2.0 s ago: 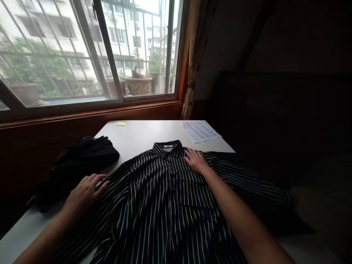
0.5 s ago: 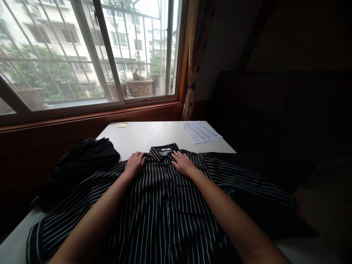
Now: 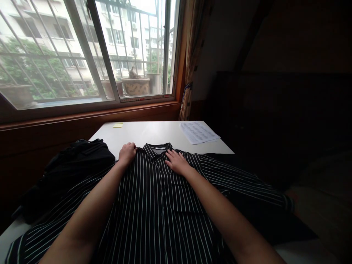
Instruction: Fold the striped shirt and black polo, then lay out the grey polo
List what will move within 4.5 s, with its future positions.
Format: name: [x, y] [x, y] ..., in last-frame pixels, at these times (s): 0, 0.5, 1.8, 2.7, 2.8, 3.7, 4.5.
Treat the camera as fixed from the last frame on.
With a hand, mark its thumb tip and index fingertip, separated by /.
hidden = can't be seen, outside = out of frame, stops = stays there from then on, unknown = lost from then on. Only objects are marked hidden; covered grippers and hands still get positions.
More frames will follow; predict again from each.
black shirt with white stripes: [163, 210] [163, 209] [165, 208] [163, 199] [163, 199] [163, 197] [162, 191]
left hand: [137, 149]/[136, 150] [150, 160]/[150, 152] [143, 159]/[144, 156] [146, 153]/[144, 146] [146, 153]/[144, 146] [140, 154]/[138, 149] [139, 151]/[139, 145]
right hand: [165, 161]/[165, 153] [171, 161]/[171, 152] [179, 155]/[177, 152] [169, 153]/[170, 147] [169, 152]/[171, 146] [175, 151]/[176, 146] [180, 152]/[180, 145]

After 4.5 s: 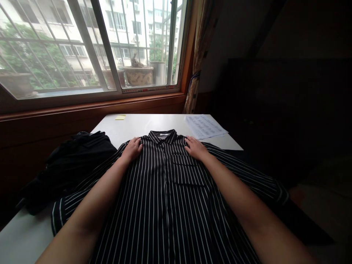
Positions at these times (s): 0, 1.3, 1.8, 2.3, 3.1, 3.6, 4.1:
black shirt with white stripes: [166, 186] [167, 209] [165, 203] [166, 213] [165, 198] stops
left hand: [143, 145]/[142, 139] outside/[82, 252] unknown
right hand: [185, 147]/[185, 139] outside/[243, 228] outside/[263, 260] [251, 226]/[239, 214] [258, 174]/[260, 173] [264, 149]/[263, 151] [245, 148]/[241, 146]

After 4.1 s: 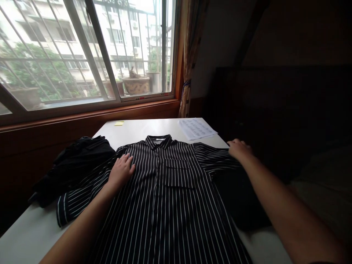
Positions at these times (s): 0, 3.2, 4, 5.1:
left hand: [134, 165]/[133, 157] [133, 155]/[128, 150] [133, 154]/[127, 149] unknown
right hand: [229, 146]/[227, 144] [247, 154]/[248, 151] [193, 152]/[197, 147] [194, 152]/[197, 147]

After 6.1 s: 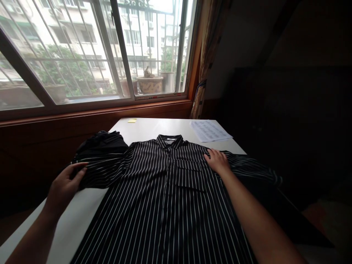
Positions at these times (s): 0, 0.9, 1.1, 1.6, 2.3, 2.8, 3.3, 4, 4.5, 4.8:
left hand: [87, 168]/[87, 163] [77, 156]/[76, 148] [80, 161]/[78, 153] [153, 160]/[151, 151] [144, 148]/[138, 144] [153, 147]/[149, 142] [147, 147]/[142, 142] [167, 166]/[165, 156] [139, 182]/[139, 168] [134, 188]/[134, 174]
right hand: [206, 155]/[209, 150] [206, 155]/[209, 150] [206, 155]/[209, 150] [198, 153]/[200, 146] [188, 149]/[194, 145] [185, 149]/[190, 144] [221, 152]/[224, 149] [183, 167]/[187, 155] [194, 181]/[194, 168] [197, 185]/[197, 171]

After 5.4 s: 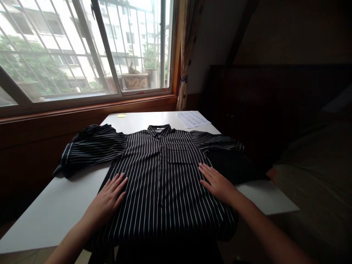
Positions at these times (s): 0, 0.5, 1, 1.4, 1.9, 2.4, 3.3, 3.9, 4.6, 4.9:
left hand: [125, 194]/[129, 179] [125, 215]/[130, 195] [142, 167]/[143, 157] [144, 146]/[141, 141] [151, 139]/[150, 134] [149, 134]/[146, 131] [155, 135]/[152, 130] [154, 133]/[152, 129] stops
right hand: [201, 182]/[197, 168] [211, 200]/[206, 179] [187, 160]/[188, 150] [177, 143]/[179, 140] [168, 136]/[170, 133] [170, 133]/[171, 130] [166, 134]/[167, 130] stops

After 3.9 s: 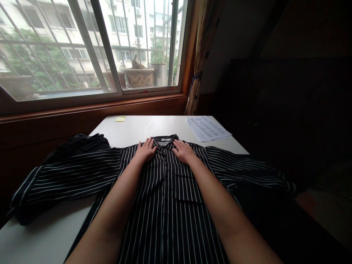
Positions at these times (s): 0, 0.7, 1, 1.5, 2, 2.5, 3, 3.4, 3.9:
black shirt with white stripes: [166, 199] [166, 200] [165, 199] [165, 198] [164, 201] [164, 211] [164, 221] stops
left hand: [157, 147]/[155, 140] [154, 149]/[154, 144] [154, 147]/[154, 142] [151, 150]/[150, 143] [132, 162]/[131, 153] [147, 204]/[149, 185] [143, 252]/[146, 221] [166, 250]/[170, 220] [134, 211]/[137, 191]

